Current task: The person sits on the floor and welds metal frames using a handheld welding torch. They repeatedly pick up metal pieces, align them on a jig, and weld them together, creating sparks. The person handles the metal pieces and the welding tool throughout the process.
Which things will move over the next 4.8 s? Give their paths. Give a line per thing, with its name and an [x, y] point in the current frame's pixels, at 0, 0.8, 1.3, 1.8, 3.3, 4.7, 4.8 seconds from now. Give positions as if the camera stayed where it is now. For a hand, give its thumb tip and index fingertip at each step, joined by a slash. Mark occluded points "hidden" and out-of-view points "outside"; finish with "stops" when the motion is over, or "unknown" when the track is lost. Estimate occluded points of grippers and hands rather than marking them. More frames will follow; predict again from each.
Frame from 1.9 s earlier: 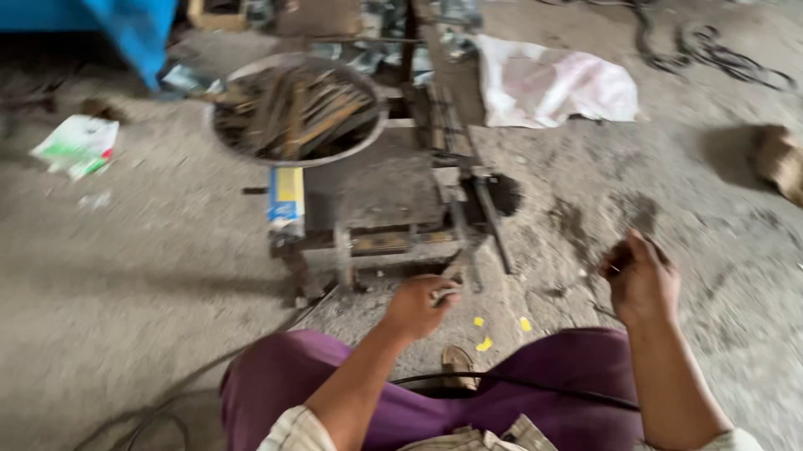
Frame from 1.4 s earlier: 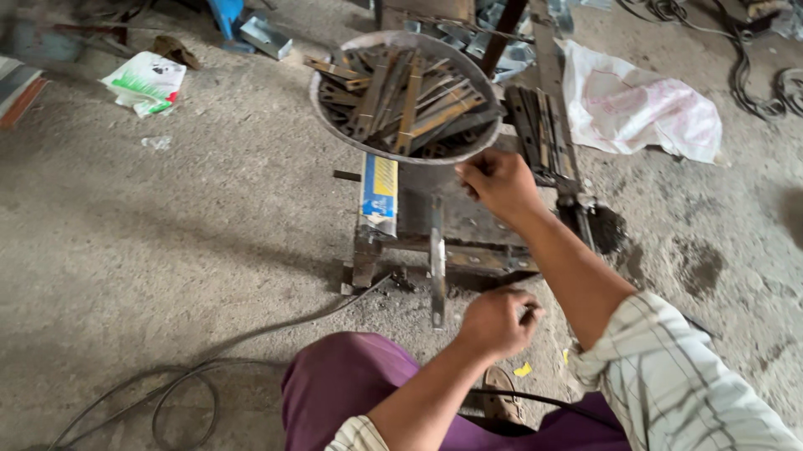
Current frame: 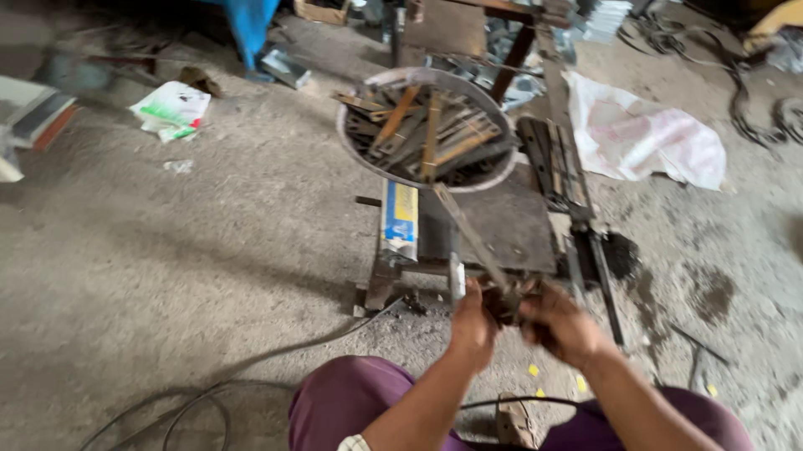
flat slotted steel strip: [474, 241] [414, 258] [420, 262] [419, 268] [414, 273] stops
flat slotted steel strip: [479, 247] [573, 295] [619, 299] hidden [585, 293] [544, 281] [544, 281]
left hand: [470, 286]/[496, 282] [422, 288]/[406, 266] [426, 289]/[412, 263] [434, 288]/[410, 268] [407, 256]/[384, 243] [401, 264]/[391, 256] [399, 266]/[389, 258]
right hand: [523, 304]/[519, 288] [574, 376]/[549, 339] [586, 342]/[588, 332] [768, 430]/[734, 442] [581, 316]/[581, 299] [537, 302]/[547, 286] [538, 302]/[546, 287]

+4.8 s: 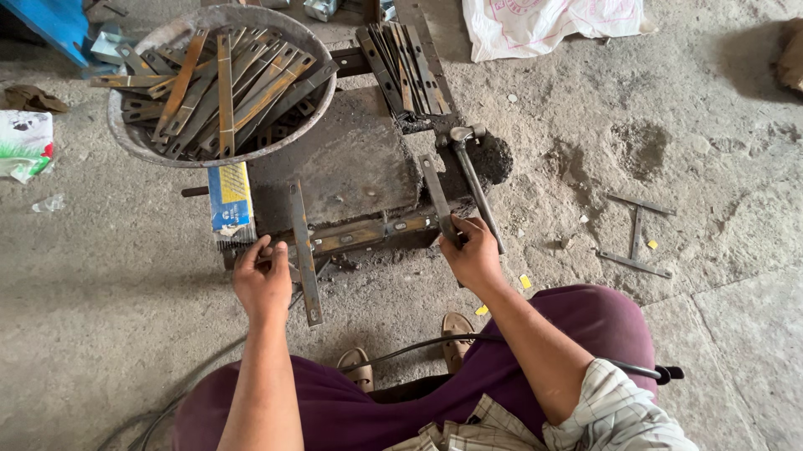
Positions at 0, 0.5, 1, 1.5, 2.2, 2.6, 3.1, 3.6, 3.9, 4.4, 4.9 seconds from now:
dark slotted steel strip: hidden hidden hidden hidden hidden hidden hidden hidden [421, 78] [478, 161] [414, 280]
left hand: [283, 248]/[273, 242] [283, 246]/[273, 241] [278, 248]/[267, 242] [275, 249]/[261, 244] [270, 251]/[257, 246] [267, 250]/[254, 244] [386, 155]/[377, 148] [445, 117]/[441, 116] [447, 119]/[442, 126] [385, 138]/[388, 136] [437, 289]/[438, 266]
right hand: [443, 240]/[453, 219] [444, 238]/[453, 219] [473, 254]/[487, 246] [453, 288]/[476, 287] [454, 289]/[474, 288] [454, 297]/[487, 271] [478, 253]/[490, 247] [488, 252]/[492, 246] [485, 253]/[489, 247] [556, 215]/[522, 196] [497, 243]/[472, 256]

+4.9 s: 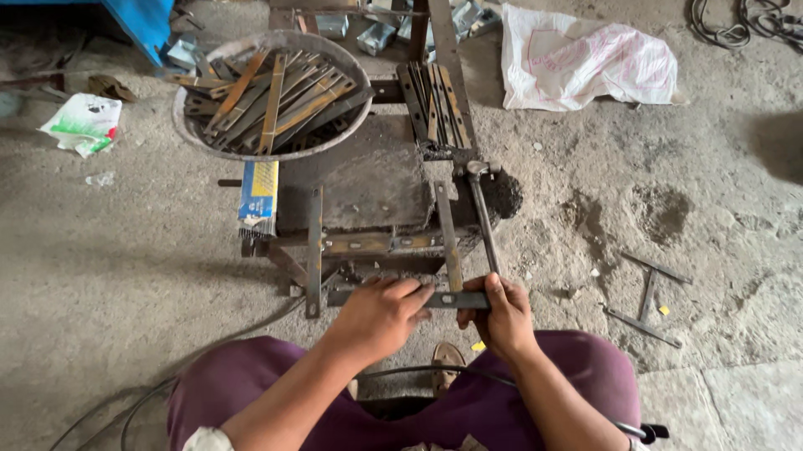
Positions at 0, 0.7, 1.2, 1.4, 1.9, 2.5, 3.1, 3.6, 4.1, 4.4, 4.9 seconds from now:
dark slotted steel strip: [409, 299] [386, 247] [384, 246] [383, 247] [378, 246] [380, 245] [382, 245] [383, 247] [379, 244] stops
black welding electrode holder: hidden hidden hidden hidden hidden hidden hidden hidden hidden [703, 338] [526, 305]
left hand: [429, 311]/[433, 289] [389, 255]/[396, 238] [387, 257]/[395, 241] [390, 257]/[394, 242] [341, 258]/[349, 213] [327, 249]/[347, 211] [335, 254]/[348, 211] [368, 273]/[371, 229] [387, 281]/[384, 247] [386, 276]/[383, 244] [385, 273]/[384, 244]
right hand: [494, 277]/[469, 287] [528, 258]/[509, 253] [526, 256]/[508, 252] [525, 256]/[507, 253] [474, 253]/[475, 236] [425, 258]/[418, 217] [434, 255]/[420, 218] [611, 316]/[634, 310] [645, 417]/[619, 429] [704, 368]/[693, 345] [493, 322]/[516, 308]

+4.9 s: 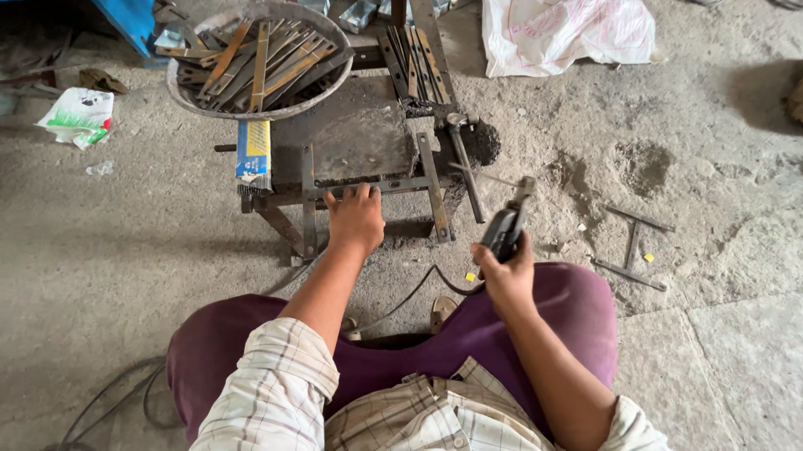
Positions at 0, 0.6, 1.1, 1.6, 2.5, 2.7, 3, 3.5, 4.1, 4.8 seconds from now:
black welding electrode holder: [506, 229] [488, 226] [488, 225] [489, 225] [487, 224] [486, 225] [487, 226] [484, 227] [435, 234] [293, 245]
right hand: [477, 247]/[498, 234] [461, 245]/[480, 229] [461, 247]/[481, 229] [461, 245]/[479, 228] [457, 247]/[477, 231] [458, 248]/[477, 230] [457, 248]/[475, 234] [455, 250]/[474, 235] [429, 254]/[446, 209] [314, 266]/[296, 237]

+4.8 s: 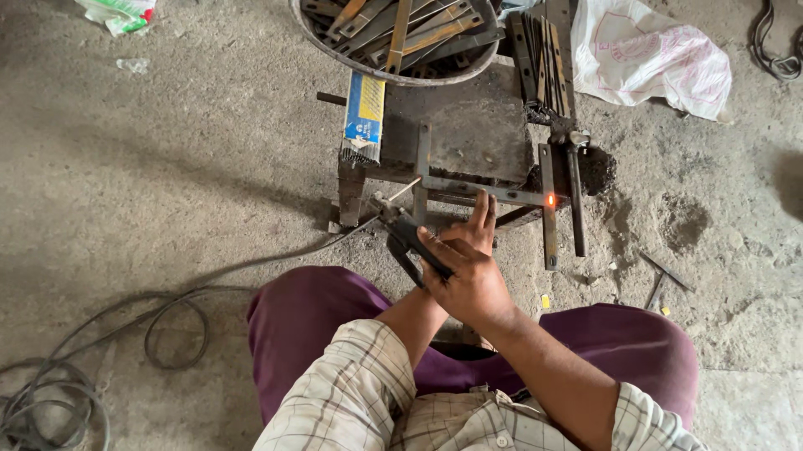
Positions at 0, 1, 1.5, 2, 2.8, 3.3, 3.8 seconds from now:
black welding electrode holder: [412, 238] [408, 231] [409, 234] [413, 234] [697, 299] hidden hidden
left hand: [461, 229]/[487, 197] [460, 228]/[489, 199] [457, 227]/[488, 198] [456, 227]/[482, 197] [471, 235]/[485, 198] [485, 244]/[480, 195] [481, 249]/[474, 200]
right hand: [426, 266]/[421, 232] [424, 261]/[419, 227] [423, 260]/[416, 225] [428, 262]/[426, 225] [736, 306]/[687, 284] [592, 380]/[568, 377] [590, 384]/[563, 376]

